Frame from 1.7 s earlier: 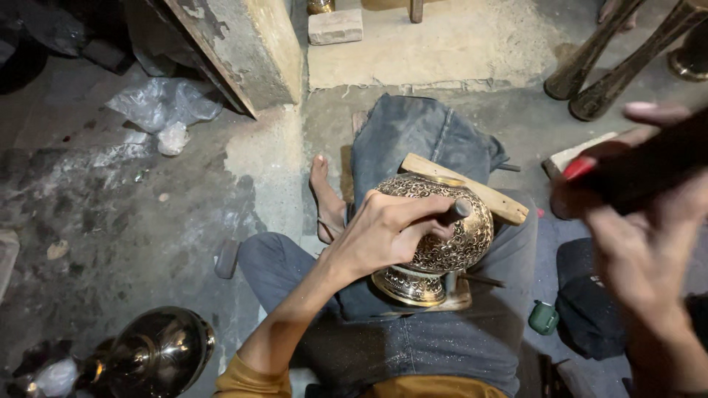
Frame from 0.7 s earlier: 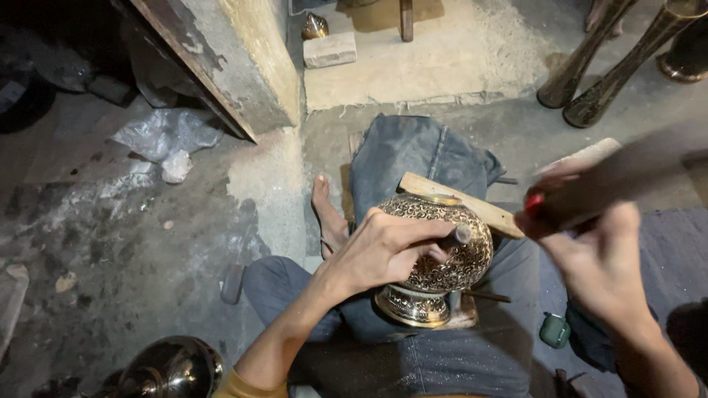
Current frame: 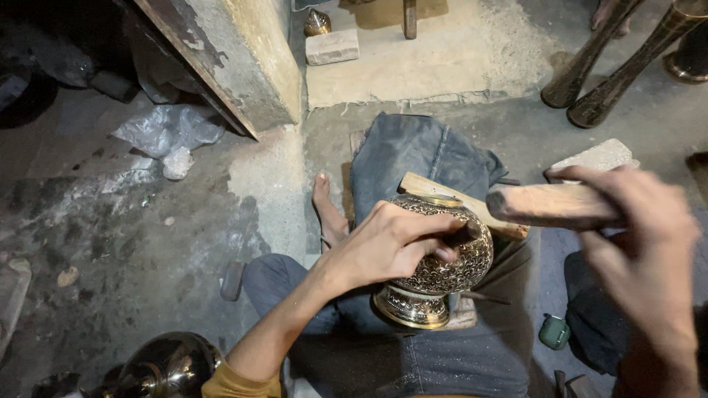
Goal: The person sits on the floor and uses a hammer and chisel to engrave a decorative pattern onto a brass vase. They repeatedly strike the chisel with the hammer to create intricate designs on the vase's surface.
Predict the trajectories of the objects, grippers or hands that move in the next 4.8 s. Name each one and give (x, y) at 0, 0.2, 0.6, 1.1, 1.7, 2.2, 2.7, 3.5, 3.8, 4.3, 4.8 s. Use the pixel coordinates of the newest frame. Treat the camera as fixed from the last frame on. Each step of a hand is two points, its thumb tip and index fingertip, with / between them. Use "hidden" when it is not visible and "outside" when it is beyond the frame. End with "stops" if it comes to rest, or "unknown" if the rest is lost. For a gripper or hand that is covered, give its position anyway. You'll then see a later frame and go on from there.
metal engraving chisel: (465, 232) (462, 237) (465, 239) (462, 242) (454, 246) (419, 213) (448, 218) (452, 225) (458, 221) (457, 223) (464, 225)
wooden mallet stick: (564, 207) (638, 206) (581, 211) (507, 210) (516, 222) (568, 250) (601, 246) (506, 198) (509, 180) (510, 171) (510, 193)
left hand: (434, 242)/(453, 225) (437, 248)/(454, 234) (430, 246)/(450, 229) (431, 254)/(452, 244) (424, 256)/(447, 248) (414, 222)/(443, 219) (434, 236)/(452, 210) (431, 237)/(453, 215) (436, 231)/(450, 211) (435, 230)/(451, 213) (442, 236)/(459, 220)
right hand: (581, 236)/(578, 169) (557, 226)/(573, 171) (550, 224)/(564, 169) (555, 231)/(533, 183) (550, 243)/(535, 203) (557, 269)/(567, 242) (549, 265)/(561, 259) (553, 213)/(545, 184) (541, 204)/(535, 175) (530, 210)/(525, 184) (526, 221)/(520, 186)

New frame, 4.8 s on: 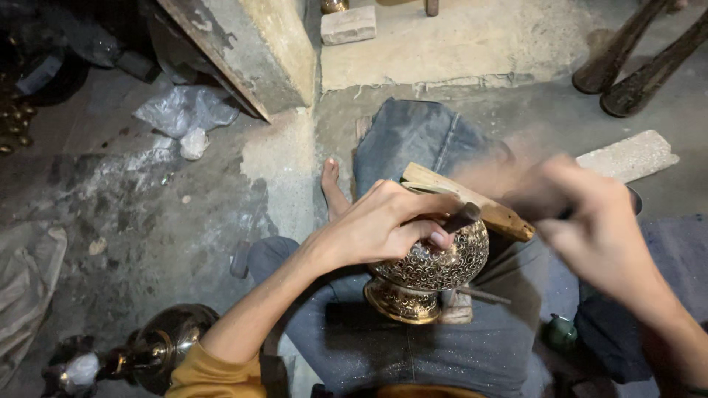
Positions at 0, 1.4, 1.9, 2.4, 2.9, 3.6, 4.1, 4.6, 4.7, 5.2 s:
metal engraving chisel: (459, 219) (465, 216) (464, 219) (469, 226) (467, 229) (478, 244) stops
wooden mallet stick: (514, 188) (538, 174) (549, 205) (597, 221) (520, 205) (647, 242) (617, 221) (630, 217) (572, 232) (572, 236)
left hand: (433, 229)/(454, 214) (443, 231)/(468, 207) (438, 218)/(470, 202) (437, 222)/(476, 208) (447, 228)/(484, 212) (438, 244)/(475, 230) (440, 241)/(480, 229) (460, 256)/(485, 235) (461, 257)/(485, 236) (458, 257)/(477, 240)
right hand: (528, 219)/(525, 181) (532, 211)/(529, 177) (537, 237)/(535, 196) (567, 229)/(572, 208) (550, 232)/(546, 192) (599, 229)/(586, 210) (567, 242)/(579, 209) (544, 244)/(550, 218) (543, 243)/(555, 221) (549, 257)/(546, 228)

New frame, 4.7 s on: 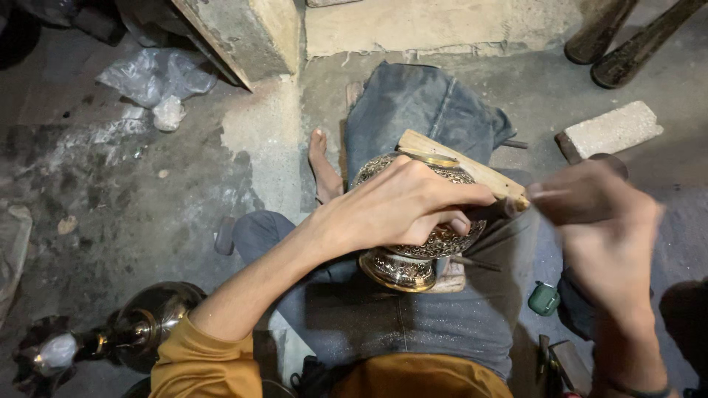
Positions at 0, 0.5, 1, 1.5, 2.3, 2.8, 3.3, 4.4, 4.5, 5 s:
metal engraving chisel: (485, 211) (484, 213) (479, 210) (481, 214) (485, 219) (490, 209) (493, 210) (447, 204) (442, 208) (450, 201)
wooden mallet stick: (581, 193) (578, 199) (661, 214) (641, 186) (653, 202) (649, 226) (589, 200) (693, 226) (500, 196) (506, 185)
left hand: (466, 224)/(491, 201) (463, 225)/(482, 207) (457, 225)/(481, 201) (460, 233)/(487, 202) (452, 231)/(487, 208) (471, 228)/(502, 196) (465, 217)/(511, 198) (439, 216)/(451, 193) (443, 220)/(453, 195) (439, 214)/(453, 200)
right hand: (550, 207)/(565, 183) (553, 221)/(551, 192) (591, 215)/(600, 195) (544, 210)/(553, 184) (558, 226)/(566, 196) (614, 201)/(646, 186) (563, 222)/(575, 189) (603, 211)/(639, 185) (573, 219)/(591, 186) (585, 220)/(578, 162)

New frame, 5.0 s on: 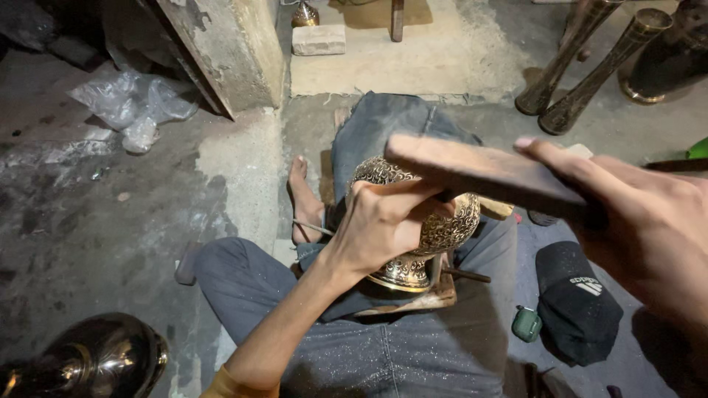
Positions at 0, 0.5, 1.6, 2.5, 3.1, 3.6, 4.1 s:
metal engraving chisel: (445, 196) (458, 190) (463, 197) (468, 200) (465, 199) (453, 197) (457, 198)
wooden mallet stick: (496, 179) (668, 140) (478, 163) (530, 151) (509, 173) (625, 200) (615, 192)
left hand: (434, 209)/(448, 194) (447, 207)/(458, 182) (450, 207)/(469, 191) (434, 210)/(479, 191) (418, 205)/(461, 200) (423, 206)/(450, 189) (426, 209)/(461, 186)
right hand: (569, 208)/(559, 150) (565, 203)/(571, 184) (552, 209)/(545, 142) (548, 207)/(563, 141) (548, 211)/(538, 148) (543, 214)/(566, 145) (550, 202)/(558, 178)

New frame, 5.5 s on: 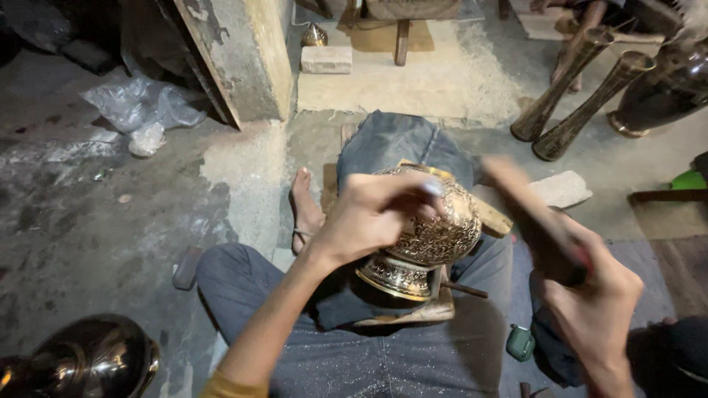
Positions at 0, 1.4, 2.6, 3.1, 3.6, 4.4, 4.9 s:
metal engraving chisel: (427, 193) (405, 192) (408, 189) (412, 193) (412, 196) (392, 171) (452, 203)
wooden mallet stick: (535, 221) (429, 152) (421, 152) (423, 165) (427, 164) (570, 213) hidden
left hand: (416, 207)/(438, 197) (407, 203)/(415, 191) (405, 204)/(418, 191) (404, 202)/(419, 192) (406, 204)/(418, 192) (398, 186)/(412, 173) (416, 207)/(452, 190)
right hand: (544, 263)/(566, 221) (495, 137)/(470, 106) (496, 159)/(473, 124) (491, 163)/(472, 126) (484, 156)/(461, 126) (511, 237)/(523, 234) (560, 215)/(563, 198)

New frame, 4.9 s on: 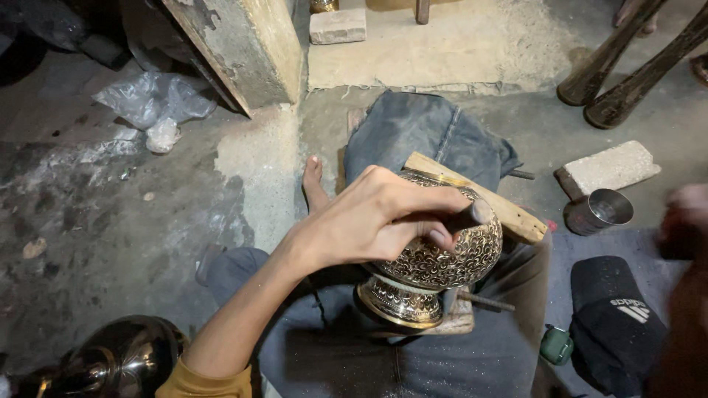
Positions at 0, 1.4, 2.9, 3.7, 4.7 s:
metal engraving chisel: (465, 217) (345, 136) (285, 233) (313, 206) (443, 214)
wooden mallet stick: hidden (539, 229) (583, 269) (576, 248) (589, 177)
left hand: (422, 222)/(465, 202) (353, 140)/(349, 131) (290, 234)/(285, 225) (340, 219)/(334, 203) (430, 225)/(446, 217)
right hand: (612, 219)/(619, 197) (490, 245)/(498, 223) (534, 284)/(545, 285) (540, 268)/(551, 267) (600, 183)/(612, 138)

